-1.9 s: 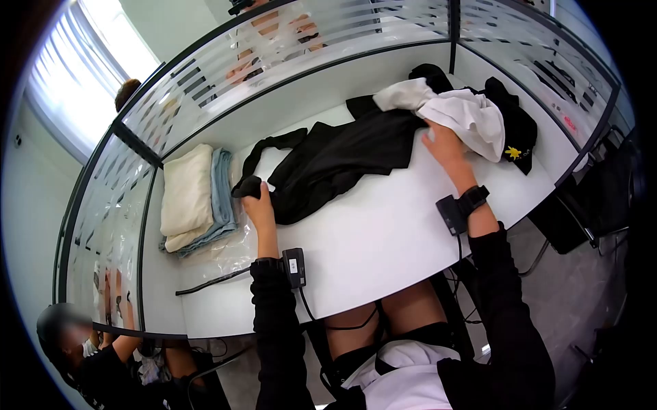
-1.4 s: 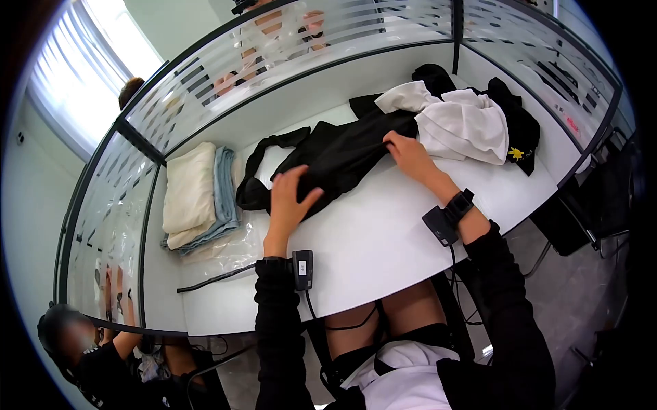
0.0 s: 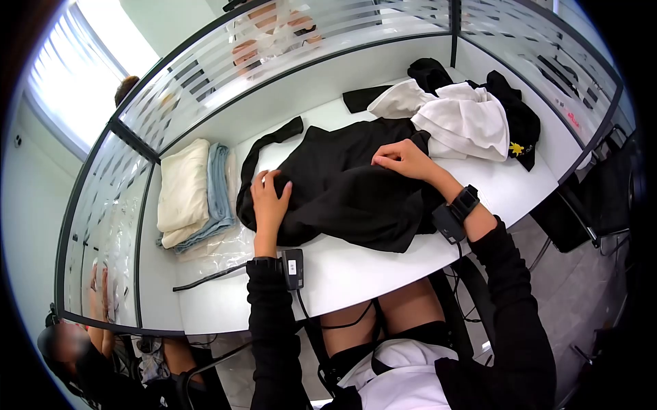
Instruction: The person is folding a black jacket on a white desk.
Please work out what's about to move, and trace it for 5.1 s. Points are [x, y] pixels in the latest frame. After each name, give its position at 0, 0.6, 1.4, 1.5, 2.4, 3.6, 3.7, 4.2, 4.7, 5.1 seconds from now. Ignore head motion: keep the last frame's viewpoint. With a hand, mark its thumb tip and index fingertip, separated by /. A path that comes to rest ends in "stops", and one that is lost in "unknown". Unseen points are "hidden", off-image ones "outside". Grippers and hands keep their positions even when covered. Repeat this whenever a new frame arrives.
black jacket: [347, 184] [345, 188] [365, 169] [364, 169] [384, 202] [371, 207] [372, 206] [377, 206] [376, 215] [370, 228]
white striped garment: hidden hidden hidden hidden [291, 183] [336, 140] [368, 95] [441, 87] stops
left hand: [289, 184]/[274, 170] [277, 178]/[269, 182] [375, 213]/[381, 186] [381, 213]/[389, 186] [341, 209]/[332, 186] [344, 193]/[342, 179] [344, 192]/[342, 179] [353, 208]/[348, 189] [349, 207]/[341, 159] [347, 206]/[344, 187]
right hand: [377, 162]/[376, 163] [377, 169]/[378, 169] [355, 205]/[353, 192] [362, 195]/[359, 183] [365, 155]/[357, 157] [384, 117]/[372, 118] [427, 100]/[414, 93] [363, 173]/[360, 159] [382, 183]/[365, 165] [359, 215]/[328, 194]

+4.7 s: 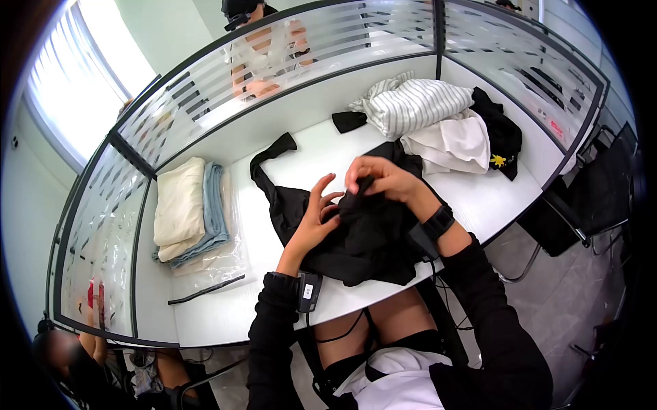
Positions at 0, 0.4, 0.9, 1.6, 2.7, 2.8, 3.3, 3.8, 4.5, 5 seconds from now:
black jacket: [364, 228] [359, 241] [353, 221] [362, 226] [260, 92] [260, 98] [273, 138] [277, 174] [269, 156] hidden
left hand: [339, 221]/[331, 177] [337, 222]/[334, 203] [315, 207]/[311, 191] [307, 215]/[301, 216] unknown
right hand: [369, 198]/[353, 182] [348, 228]/[319, 209] [349, 163]/[350, 166] [360, 172]/[362, 178] outside outside [337, 21]/outside [359, 25]/outside [441, 1]/outside unknown

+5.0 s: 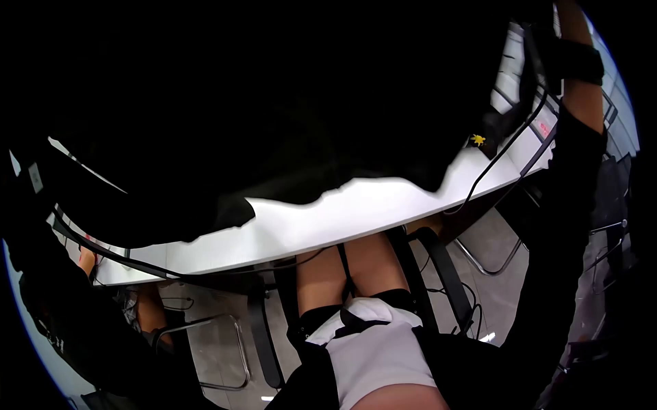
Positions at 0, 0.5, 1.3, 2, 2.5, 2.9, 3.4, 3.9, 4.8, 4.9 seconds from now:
black jacket: hidden hidden [321, 167] [333, 170] [331, 170] [353, 177] [351, 178] [346, 180] [331, 175] [334, 180]
red garment with tag: hidden hidden hidden [280, 159] [280, 159] [280, 159] [280, 159] [280, 159] [304, 73] [363, 69]

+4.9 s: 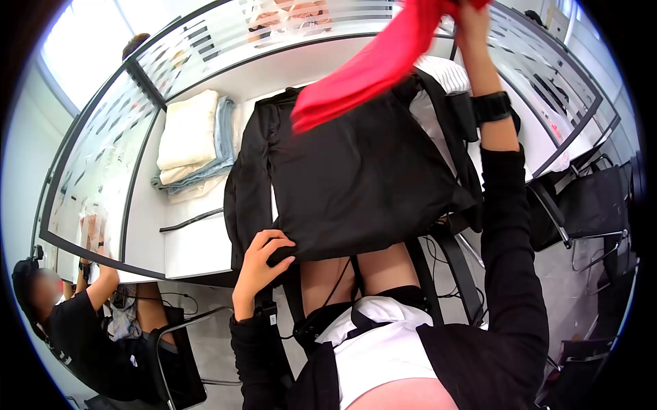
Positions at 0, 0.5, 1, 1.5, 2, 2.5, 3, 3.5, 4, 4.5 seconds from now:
black jacket: [354, 174] [354, 165] [359, 164] [355, 161] [352, 162] [349, 164] [348, 161] [355, 167] [362, 161] [364, 165]
red garment with tag: [390, 56] [486, 101] [486, 99] [487, 103] [516, 42] [471, 80] stops
left hand: [291, 259]/[290, 245] [290, 255]/[290, 244] [292, 260]/[291, 245] [291, 259]/[292, 244] [291, 258]/[290, 243] [291, 261]/[292, 243] [288, 254]/[290, 244] [272, 250]/[278, 236] [265, 234]/[263, 234] [238, 245]/[241, 234]
right hand: outside [505, 71]/[510, 50] [463, 140]/[461, 98] [485, 132]/[491, 110] [481, 32]/[488, 26] [454, 119]/[448, 108] [443, 222]/[430, 198] [448, 205]/[442, 190] [455, 201]/[449, 190] [490, 186]/[477, 169]

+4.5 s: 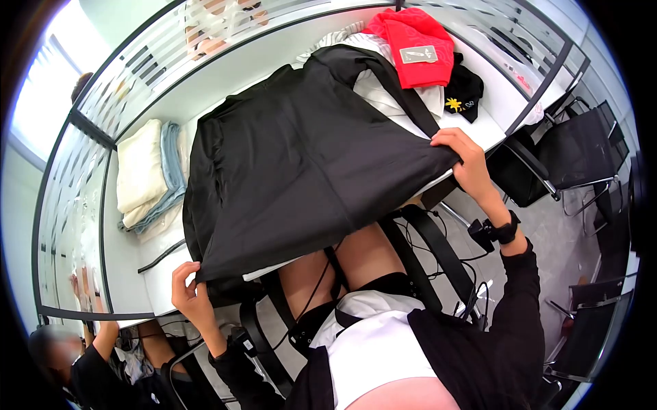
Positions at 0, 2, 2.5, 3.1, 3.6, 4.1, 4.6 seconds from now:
black jacket: [303, 169] hidden hidden [292, 126] [306, 161] [307, 162] [299, 163]

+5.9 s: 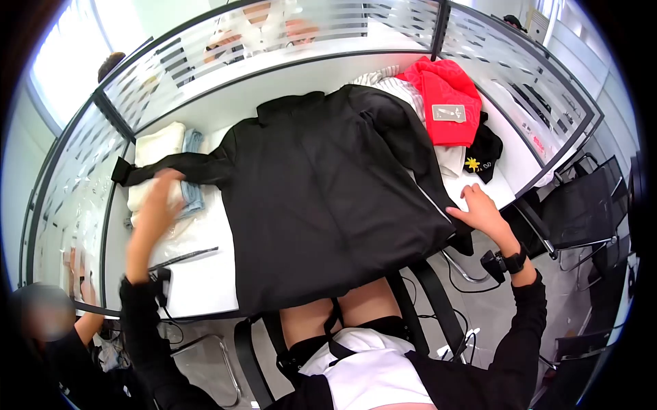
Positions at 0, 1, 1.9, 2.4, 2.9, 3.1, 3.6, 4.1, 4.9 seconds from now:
black jacket: [323, 195] [315, 205] [315, 201] [317, 203] [313, 207] [310, 205] [303, 202] [301, 210] [298, 210]
left hand: [182, 202]/[179, 175] [247, 277]/[241, 246] [274, 233]/[276, 214] [276, 242]/[279, 227] [263, 195]/[265, 183] [241, 189]/[246, 186] [221, 178]/[229, 168] [196, 187]/[214, 184] [148, 201]/[164, 208]
right hand: [451, 212]/[465, 197] [456, 244]/[461, 239] outside/[508, 0] [542, 54]/[548, 65] outside [255, 82]/[248, 76] [339, 134]/[333, 137] [346, 147]/[345, 146] [335, 163]/[336, 158]

